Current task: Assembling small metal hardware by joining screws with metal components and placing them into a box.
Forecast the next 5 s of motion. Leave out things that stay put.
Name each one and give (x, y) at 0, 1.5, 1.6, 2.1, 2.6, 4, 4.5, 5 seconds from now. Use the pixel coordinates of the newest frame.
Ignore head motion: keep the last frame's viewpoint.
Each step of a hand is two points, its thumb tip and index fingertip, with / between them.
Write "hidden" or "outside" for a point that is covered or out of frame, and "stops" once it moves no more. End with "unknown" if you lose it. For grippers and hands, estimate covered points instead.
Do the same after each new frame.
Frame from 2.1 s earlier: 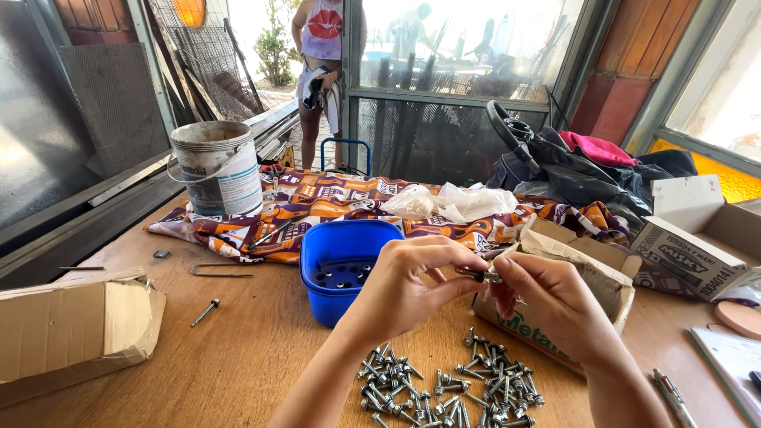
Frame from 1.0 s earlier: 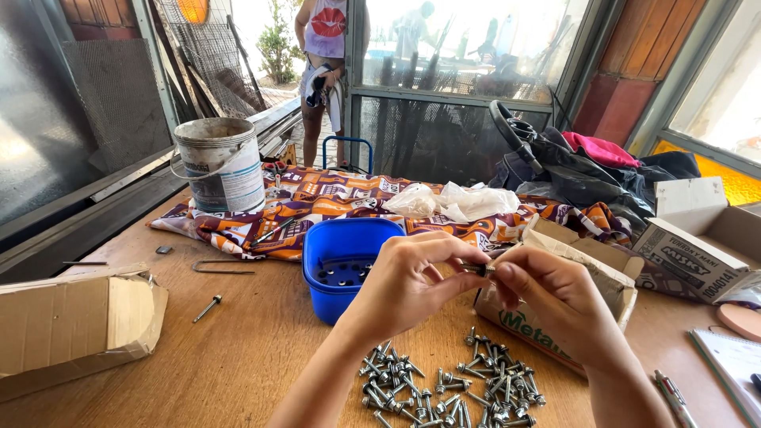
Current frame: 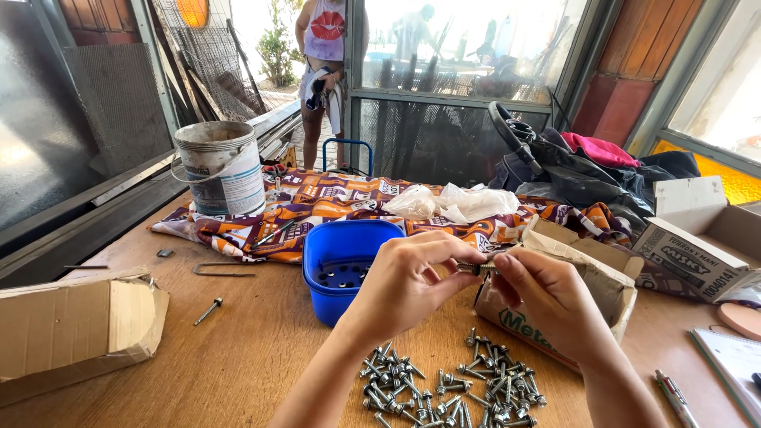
silver hex-head screw: (478, 269) (481, 262) (483, 261) (481, 262) (485, 263) (490, 248) hidden hidden
left hand: (479, 279)/(485, 264) (473, 274)/(476, 261) (474, 274)/(476, 258) (475, 275)/(475, 261) (474, 275)/(479, 261) (464, 257)/(464, 234) (350, 252)/(340, 240) (405, 279)/(399, 250)
right hand: (500, 259)/(502, 298) (493, 272)/(480, 265) (490, 275)/(480, 256) (494, 272)/(488, 256) (510, 257)/(488, 261) (503, 260)/(492, 244) (557, 246)/(574, 224) (466, 342)/(466, 323)

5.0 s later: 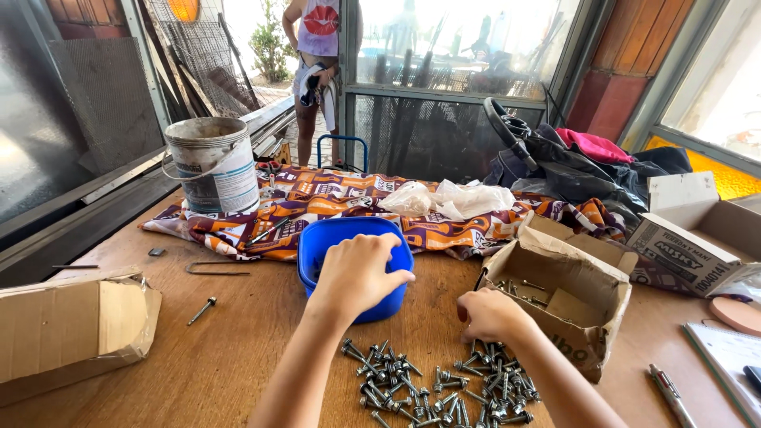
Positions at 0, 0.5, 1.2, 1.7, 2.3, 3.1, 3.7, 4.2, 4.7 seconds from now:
silver hex-head screw: hidden (437, 317) (480, 270) (476, 264) (480, 263) (479, 265) (484, 270) (484, 277) (483, 271)
left hand: (403, 276)/(396, 247) (433, 299)/(428, 275) (463, 273)/(476, 270) (461, 268)/(472, 264) (469, 272)/(471, 267) (474, 274)/(469, 271) (478, 279)/(476, 274) (481, 286)/(481, 278) (474, 278)/(472, 276)
right hand: (463, 338)/(463, 319) (449, 318)/(442, 311) (481, 285)/(483, 264) (479, 286)/(482, 250) (482, 276)/(472, 265) (480, 283)/(482, 261) (486, 283)/(483, 260) (492, 265)/(505, 302) (485, 286)/(482, 265)

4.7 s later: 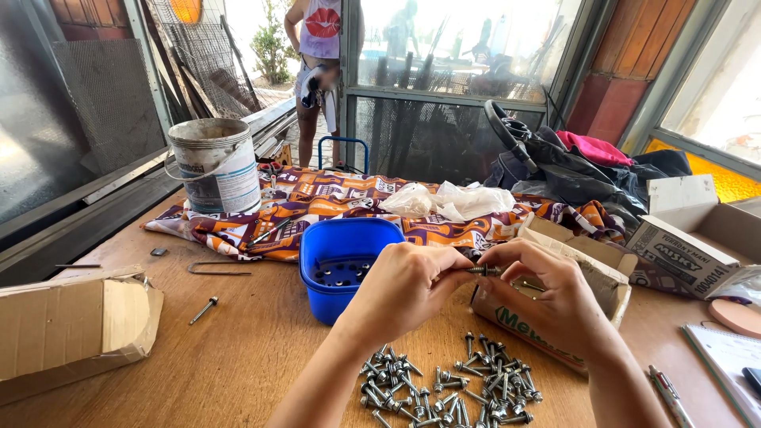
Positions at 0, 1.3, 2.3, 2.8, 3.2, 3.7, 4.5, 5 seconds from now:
left hand: (474, 278)/(472, 276) (473, 280)/(471, 276) (473, 278)/(477, 271) (483, 283)/(489, 260) (483, 281)/(483, 260) (485, 284)/(488, 267) (480, 281)/(484, 263) (482, 280)/(480, 260)
right hand: (485, 286)/(482, 265) (480, 285)/(479, 269) (500, 256)/(513, 296) (493, 266)/(479, 280) (507, 258)/(496, 294) (517, 256)/(500, 294) (497, 264)/(494, 292) (499, 253)/(507, 290)

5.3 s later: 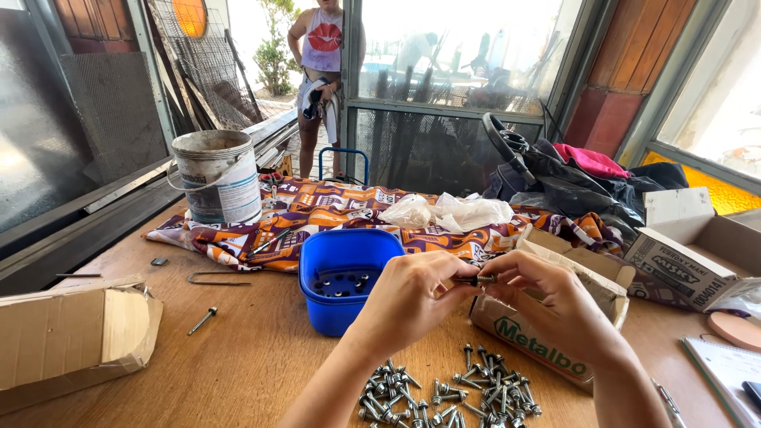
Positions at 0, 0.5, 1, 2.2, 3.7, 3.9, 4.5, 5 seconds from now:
right hand: (491, 290)/(479, 278) (489, 286)/(476, 279) (493, 272)/(490, 302) (497, 263)/(503, 304) (501, 273)/(490, 281) (500, 265)/(491, 300) (504, 276)/(487, 265) (494, 279)/(484, 269)

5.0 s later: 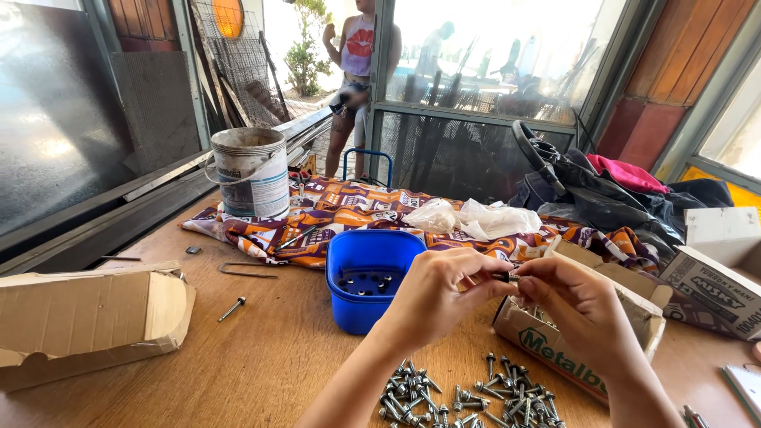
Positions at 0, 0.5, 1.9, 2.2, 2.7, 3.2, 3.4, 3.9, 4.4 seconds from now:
black rubber washer: (504, 277) (501, 283) (497, 274) (496, 278) (496, 278) (492, 276) (494, 279) (489, 279) (492, 272)
left hand: (509, 289)/(514, 268) (508, 288)/(514, 278) (506, 284)/(508, 269) (509, 289)/(509, 276) (500, 285)/(510, 273) (506, 286)/(502, 277) (503, 287)/(508, 277) (499, 293)/(502, 282) (497, 283)/(495, 275)
right hand: (527, 287)/(516, 277) (533, 276)/(505, 289) (520, 289)/(511, 274) (533, 273)/(506, 269) (528, 271)/(516, 307) (527, 283)/(513, 271) (528, 273)/(519, 312) (524, 280)/(500, 279) (517, 286)/(510, 276)

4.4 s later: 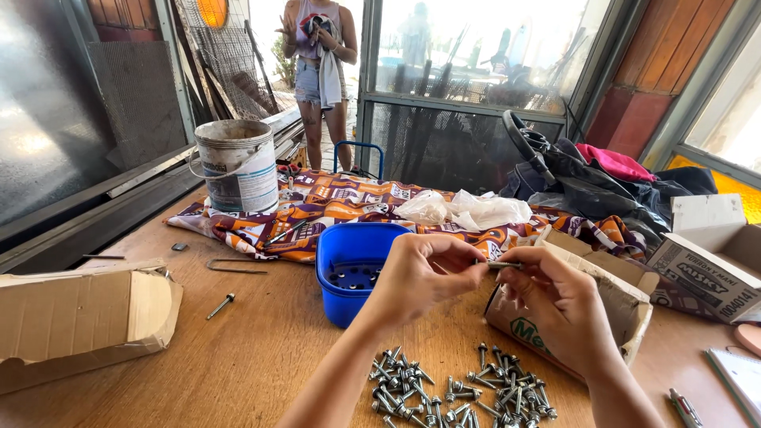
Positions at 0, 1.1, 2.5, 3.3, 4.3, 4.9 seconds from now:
silver hex-head screw: (504, 265) (565, 261) hidden hidden hidden hidden
silver hex-head screw: hidden hidden (434, 384) (492, 264) (502, 281) (504, 265)
left hand: (488, 275)/(486, 266) (403, 247)/(393, 237) (452, 281)/(440, 268) (484, 272)/(478, 283) (494, 286)/(498, 291) (489, 272)/(494, 285)
right hand: (508, 277)/(501, 267) (560, 262)/(560, 265) (437, 390)/(438, 381) (502, 283)/(497, 254) (514, 273)/(514, 305) (509, 276)/(508, 261)

